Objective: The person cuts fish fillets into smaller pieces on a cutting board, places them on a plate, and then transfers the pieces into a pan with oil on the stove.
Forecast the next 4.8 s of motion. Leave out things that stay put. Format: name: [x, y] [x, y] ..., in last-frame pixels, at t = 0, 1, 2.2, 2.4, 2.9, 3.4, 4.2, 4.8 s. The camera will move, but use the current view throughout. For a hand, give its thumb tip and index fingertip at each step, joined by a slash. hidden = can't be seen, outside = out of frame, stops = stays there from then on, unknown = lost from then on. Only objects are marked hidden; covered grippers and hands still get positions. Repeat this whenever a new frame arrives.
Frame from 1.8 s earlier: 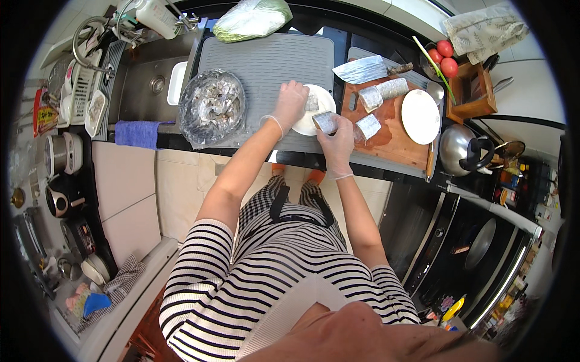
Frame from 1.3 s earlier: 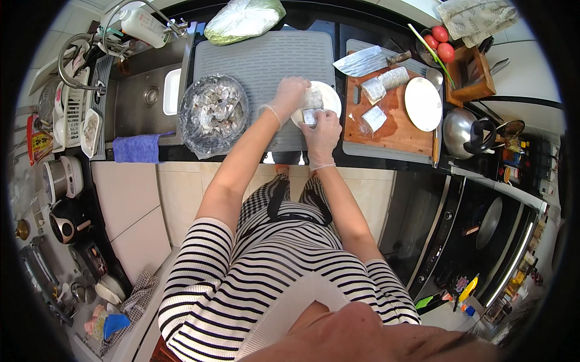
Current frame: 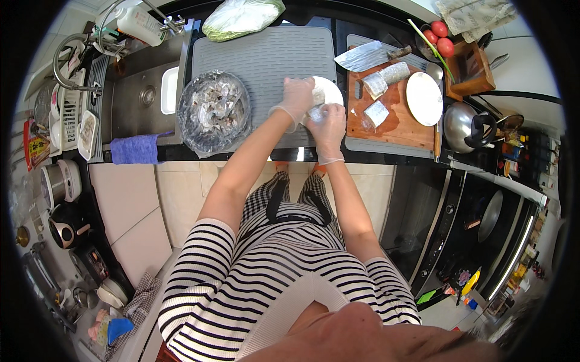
silver fish piece: [317, 96] [301, 80] [299, 90] [297, 88] [299, 89] [303, 92] [304, 88] [306, 87]
silver fish piece: [316, 114] [322, 100] [312, 102] [311, 102] [322, 98] [321, 103] [323, 94] [327, 99]
left hand: [313, 100]/[308, 88] [304, 91]/[293, 83] [304, 99]/[290, 89] [302, 99]/[289, 89] [303, 99]/[289, 91] [306, 101]/[293, 91] [306, 97]/[293, 88] [310, 95]/[297, 87]
right hand: [312, 119]/[323, 110] [333, 91]/[324, 91] [312, 111]/[317, 95] [313, 111]/[314, 88] [316, 109]/[326, 88] [320, 114]/[325, 97] [325, 104]/[328, 89] [332, 105]/[338, 91]

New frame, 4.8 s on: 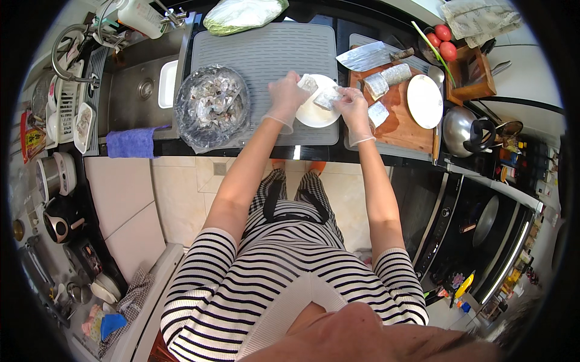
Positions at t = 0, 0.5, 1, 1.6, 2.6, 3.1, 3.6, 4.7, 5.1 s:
left hand: [310, 93]/[297, 84] [313, 90]/[301, 80] [302, 90]/[297, 82] [286, 97]/[289, 83] [311, 121]/[312, 108] [329, 124]/[329, 111] [320, 128]/[320, 113] [320, 109]/[326, 90] [321, 95]/[326, 87]
right hand: [332, 103]/[339, 90] [326, 107]/[327, 87] [314, 94]/[316, 90] [363, 109]/[370, 98] [436, 204]/[424, 207] [440, 203]/[428, 203] [435, 201]/[422, 205] [366, 118]/[376, 102] [365, 119]/[377, 103]

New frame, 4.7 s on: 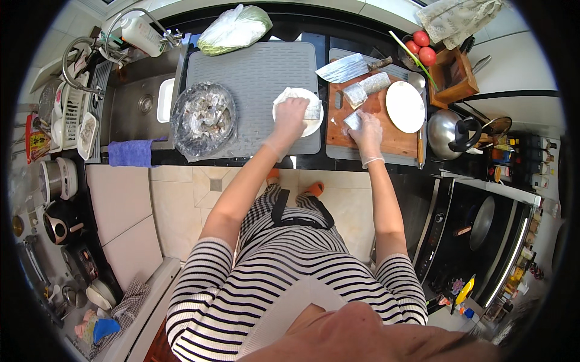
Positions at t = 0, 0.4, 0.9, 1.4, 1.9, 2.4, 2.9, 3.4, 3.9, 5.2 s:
silver fish piece: [312, 110] [315, 109] [295, 100] [294, 100] [289, 96] [290, 99] stops
silver fish piece: [353, 120] [353, 120] [322, 118] [297, 120] [310, 111] [304, 119] [302, 115] [310, 110] [302, 122] [305, 118]
left hand: [303, 121]/[308, 102] [305, 109]/[309, 100] [289, 107]/[297, 88] [292, 109]/[296, 89] [289, 109]/[290, 85] [290, 110]/[289, 90] [290, 112]/[294, 91] [289, 114]/[292, 93] [291, 113]/[294, 92] [291, 114]/[289, 92]
right hand: [349, 128]/[358, 112] [348, 128]/[358, 113] [319, 128]/[329, 112] [297, 128]/[301, 113] [316, 104]/[310, 107] [308, 116]/[310, 116] [298, 123]/[308, 116] [310, 120]/[316, 108] [307, 127]/[308, 120] [312, 118]/[317, 111]

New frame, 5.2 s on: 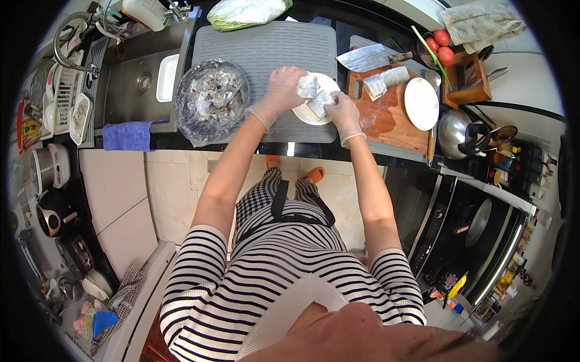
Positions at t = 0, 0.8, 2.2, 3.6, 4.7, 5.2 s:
silver fish piece: [307, 87] [306, 89] [303, 90] [311, 89] [308, 93] [291, 83]
silver fish piece: [320, 104] [323, 97] [318, 100] [328, 87] [334, 84] [324, 78]
left hand: [307, 99]/[307, 76] [303, 101]/[304, 79] [300, 102]/[303, 78] [306, 100]/[312, 73] [308, 103]/[301, 84] [298, 95]/[282, 73]
right hand: [326, 105]/[331, 98] [319, 107]/[329, 93] [313, 111]/[324, 98] [336, 103]/[345, 83] [335, 86]/[338, 77] [327, 80]/[328, 71]

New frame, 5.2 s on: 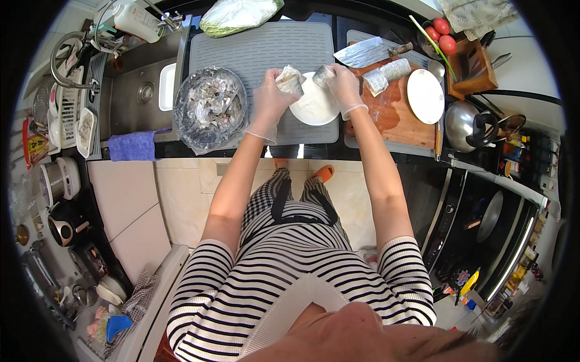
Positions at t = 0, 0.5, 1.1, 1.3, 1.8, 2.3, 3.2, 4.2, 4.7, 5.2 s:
silver fish piece: [290, 75] [286, 75] [290, 75] [293, 75] [310, 80] [304, 77] stops
silver fish piece: [289, 84] [287, 84] [291, 84] [294, 83] [308, 88] stops
silver fish piece: [323, 77] [310, 78] [323, 87] [331, 85] [324, 80] stops
silver fish piece: [375, 81] [375, 81] [375, 81] [375, 81] [375, 81] [374, 80] [331, 102] [325, 103] [322, 108] [317, 103]
left hand: [297, 96]/[279, 75] [296, 96]/[276, 77] [299, 97]/[281, 77] [300, 96]/[285, 75] [307, 94]/[303, 75] [305, 94]/[297, 69] [296, 107]/[300, 98] [295, 108]/[295, 94] [308, 114]/[313, 102] [299, 110]/[305, 101]
right hand: [326, 78]/[327, 68] [310, 78]/[310, 74] [326, 87]/[328, 78] [333, 88]/[336, 78] [329, 77]/[328, 67] [367, 85]/[385, 77] [326, 111]/[340, 97] [329, 99]/[326, 100] [327, 99]/[322, 108] [319, 115]/[325, 102]

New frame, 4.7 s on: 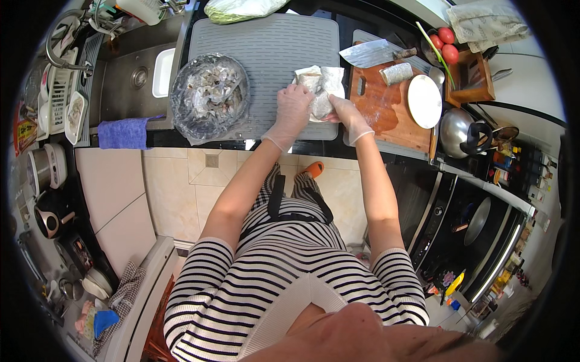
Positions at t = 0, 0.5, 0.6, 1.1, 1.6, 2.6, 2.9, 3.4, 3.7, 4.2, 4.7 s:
silver fish piece: [322, 105] [318, 100] [318, 100] [322, 99] [322, 99] [319, 101] [326, 102] [333, 96] [323, 105] [321, 102] [323, 100]
left hand: [308, 109]/[314, 98] [300, 105]/[306, 96] [300, 105]/[306, 96] [295, 109]/[300, 99] [293, 109]/[298, 97] [303, 105]/[312, 99] [313, 115]/[325, 105] [299, 110]/[310, 95] [296, 111]/[305, 97] stops
right hand: [327, 95]/[322, 104] [318, 111]/[325, 99] [318, 111]/[325, 100] [323, 109]/[330, 95] [320, 109]/[325, 100] [314, 108]/[325, 95] [318, 108]/[328, 97] [333, 101]/[343, 86] [325, 105]/[320, 95] [315, 112]/[323, 98] [320, 108]/[328, 99]

